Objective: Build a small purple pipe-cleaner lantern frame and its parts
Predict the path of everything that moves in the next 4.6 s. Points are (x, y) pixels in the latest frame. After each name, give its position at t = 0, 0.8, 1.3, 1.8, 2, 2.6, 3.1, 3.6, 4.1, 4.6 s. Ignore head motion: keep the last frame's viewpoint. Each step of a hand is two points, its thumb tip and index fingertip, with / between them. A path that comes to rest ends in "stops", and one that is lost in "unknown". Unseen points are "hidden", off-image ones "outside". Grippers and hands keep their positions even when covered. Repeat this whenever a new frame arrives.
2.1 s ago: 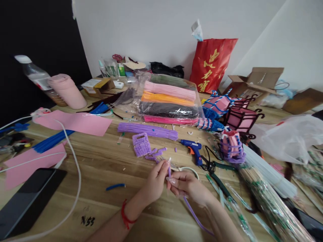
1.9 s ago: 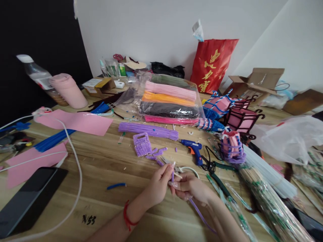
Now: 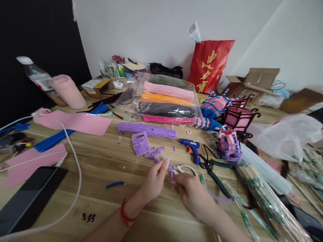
long purple pipe cleaner: (212, 196) (235, 224) (232, 193) (180, 179) (225, 179) (182, 231) (183, 208) (190, 207) (177, 205) (188, 207)
small coiled purple pipe-cleaner piece: (171, 172) (172, 171) (175, 173) (175, 175) (178, 178) (174, 172) stops
left hand: (168, 162)/(169, 172) (168, 163)/(170, 173) (173, 169)/(168, 180) (173, 166)/(170, 177) (176, 172)/(171, 183) (172, 165)/(170, 176) (171, 163)/(170, 173) (170, 164)/(168, 174) (169, 164)/(167, 176) (170, 168)/(169, 177)
right hand: (179, 185)/(176, 194) (181, 186)/(172, 186) (188, 179)/(184, 184) (183, 183)/(173, 178) (187, 176)/(184, 180) (184, 191)/(177, 178) (178, 178)/(175, 166) (181, 175)/(176, 169) (178, 175)/(173, 170) (181, 171)/(177, 171)

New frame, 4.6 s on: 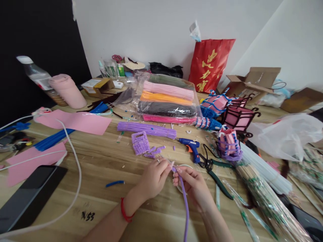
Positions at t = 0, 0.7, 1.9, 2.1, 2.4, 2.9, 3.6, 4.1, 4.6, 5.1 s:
long purple pipe cleaner: (187, 206) (185, 203) (185, 179) (184, 177) (183, 177) (183, 176) (178, 175) (215, 168) (177, 172) (181, 174)
small coiled purple pipe-cleaner piece: (174, 169) (174, 170) (177, 173) (176, 174) (176, 173) (176, 172) (173, 171) (177, 179) (172, 168) (177, 178)
left hand: (169, 167)/(168, 176) (170, 165)/(168, 176) (169, 169)/(170, 174) (168, 169)/(168, 178) (169, 168)/(167, 178) (171, 167)/(166, 179) (172, 164)/(169, 176) (176, 176)/(170, 186) (169, 164)/(166, 176) (175, 172)/(167, 183)
right hand: (180, 170)/(176, 170) (180, 174)/(176, 171) (185, 182)/(181, 174) (181, 180)/(180, 175) (177, 180)/(179, 178) (177, 178)/(175, 175) (176, 179)/(176, 175) (186, 175)/(182, 183) (180, 180)/(175, 185) (188, 171)/(179, 173)

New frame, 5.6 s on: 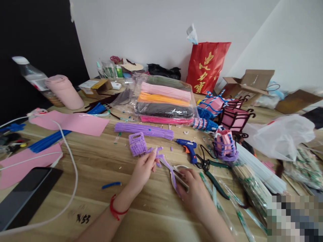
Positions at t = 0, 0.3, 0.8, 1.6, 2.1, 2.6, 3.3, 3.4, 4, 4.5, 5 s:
long purple pipe cleaner: (171, 172) (168, 171) (158, 140) (158, 158) (192, 168) (195, 170) (196, 152) stops
small coiled purple pipe-cleaner piece: (158, 157) (155, 154) (147, 144) (153, 152) (162, 159) (163, 162) (164, 162) (165, 161) (164, 158) (170, 166) (168, 167)
white-handled scissors: (178, 174) (178, 174) (179, 184) (174, 181) (177, 172) (175, 171) (176, 174) (176, 174) (176, 175) (174, 181) (174, 181)
left hand: (157, 151)/(157, 164) (154, 150)/(156, 154) (146, 148)/(147, 147) (152, 152)/(153, 156) (162, 157)/(159, 166) (164, 159)/(161, 167) (164, 159)/(158, 170) (164, 159)/(159, 170) (162, 158)/(162, 163) (163, 161)/(167, 166) (163, 166)/(164, 173)
right hand: (181, 182)/(179, 174) (181, 182)/(181, 172) (181, 191)/(182, 195) (171, 198)/(177, 185) (174, 186)/(181, 176) (173, 184)/(179, 174) (172, 184)/(178, 183) (172, 185)/(178, 184) (181, 183)/(181, 181) (175, 162)/(174, 176) (173, 163)/(172, 176)

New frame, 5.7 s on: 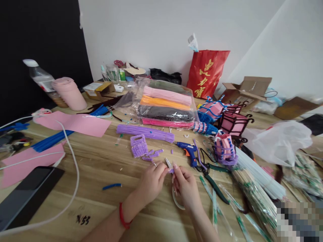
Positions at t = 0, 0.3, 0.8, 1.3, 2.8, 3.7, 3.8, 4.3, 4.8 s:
long purple pipe cleaner: (198, 153) (198, 153) (198, 153) (198, 153) (202, 151) (222, 169) (222, 170) (238, 174) (217, 173)
small coiled purple pipe-cleaner piece: (171, 171) (169, 170) (162, 153) (158, 152) stops
purple pipe-cleaner lantern frame: (139, 146) (139, 146) (139, 146) (139, 146) (139, 146) (127, 139) (129, 142) (137, 145) (136, 145)
left hand: (166, 170)/(167, 176) (166, 168)/(166, 176) (146, 150)/(150, 157) (145, 149)/(145, 159) (115, 137)/(118, 139) (120, 136)/(127, 137) (124, 137)/(128, 138) (141, 148)/(136, 139) (141, 147)/(135, 138)
right hand: (176, 164)/(175, 180) (173, 166)/(172, 180) (166, 151)/(165, 152) (168, 150)/(167, 143) (206, 160)/(205, 153) (221, 169)/(218, 166) (221, 172)/(219, 168) (236, 179)/(231, 176) (214, 177)/(210, 176)

